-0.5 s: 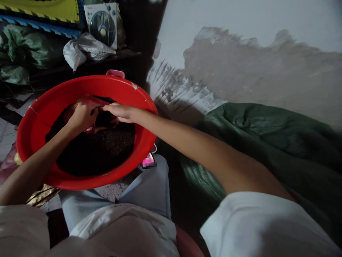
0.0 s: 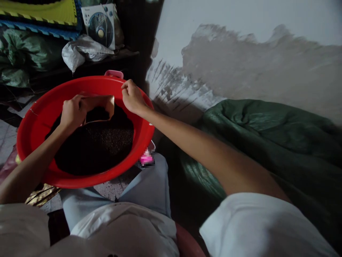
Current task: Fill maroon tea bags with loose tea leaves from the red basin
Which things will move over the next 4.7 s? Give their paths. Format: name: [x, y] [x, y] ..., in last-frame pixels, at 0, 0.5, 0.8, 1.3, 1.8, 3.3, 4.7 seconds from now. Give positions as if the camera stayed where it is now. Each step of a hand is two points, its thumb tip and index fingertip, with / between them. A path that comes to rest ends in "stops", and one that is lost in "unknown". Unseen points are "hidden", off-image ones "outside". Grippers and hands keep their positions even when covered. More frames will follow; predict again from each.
maroon tea bag with kraft lining: [96, 109] [79, 83] [73, 75] [79, 82] [101, 111] [94, 111] [98, 112]
left hand: [83, 103]/[88, 101] [56, 84]/[60, 79] [44, 80]/[49, 72] [60, 87]/[62, 76] [87, 102]/[90, 96] [91, 105]/[96, 102] [87, 104]/[94, 102]
right hand: [123, 88]/[117, 87] [114, 140]/[111, 129] [95, 162]/[85, 147] unknown

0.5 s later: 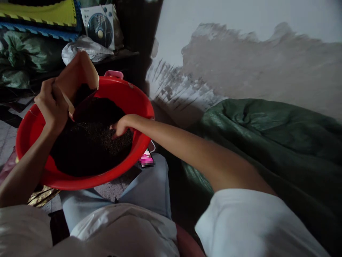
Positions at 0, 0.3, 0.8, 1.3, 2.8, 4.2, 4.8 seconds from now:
maroon tea bag with kraft lining: [77, 84] [72, 77] [78, 84] [100, 112] [93, 112] [97, 113] [92, 113]
left hand: [55, 86]/[59, 81] [43, 82]/[48, 74] [58, 89]/[60, 78] [86, 104]/[89, 97] [90, 106]/[95, 103] [86, 105]/[93, 103] [89, 108]/[96, 104]
right hand: [113, 141]/[110, 130] [94, 163]/[85, 148] unknown

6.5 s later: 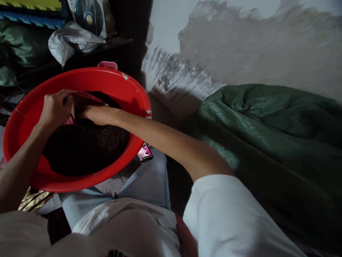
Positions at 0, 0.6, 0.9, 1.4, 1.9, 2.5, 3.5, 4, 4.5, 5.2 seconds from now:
maroon tea bag with kraft lining: [83, 106] [76, 104] [71, 103] [77, 106] [79, 106] [80, 107] [83, 108] [82, 108] [77, 104] [65, 104]
left hand: [70, 96]/[79, 94] [67, 94]/[75, 90] [51, 89]/[57, 83] [56, 91]/[64, 86] [61, 94]/[70, 90] [63, 94]/[71, 91] [76, 103]/[84, 99] [75, 102]/[83, 99] [62, 92]/[71, 89] [42, 81]/[49, 82]
right hand: [85, 117]/[71, 123] [84, 113]/[72, 116] [79, 134]/[70, 134] [106, 161]/[104, 156] unknown

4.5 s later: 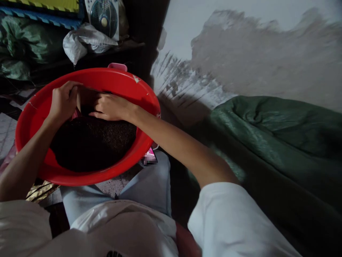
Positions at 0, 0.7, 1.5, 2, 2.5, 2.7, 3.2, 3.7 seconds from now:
maroon tea bag with kraft lining: [88, 101] [77, 100] [87, 106] [86, 91] [88, 78] [86, 60] [90, 73] [91, 69]
left hand: [76, 88]/[84, 85] [59, 76]/[65, 77] [75, 82]/[78, 83] [73, 105]/[66, 103] [79, 107]/[74, 104] [69, 91]/[67, 93] unknown
right hand: [90, 114]/[96, 114] [102, 63]/[104, 69] [104, 99]/[109, 103] [104, 91]/[110, 96] [110, 81]/[113, 91] [114, 69]/[115, 80] [113, 70]/[116, 83] [108, 76]/[111, 89]

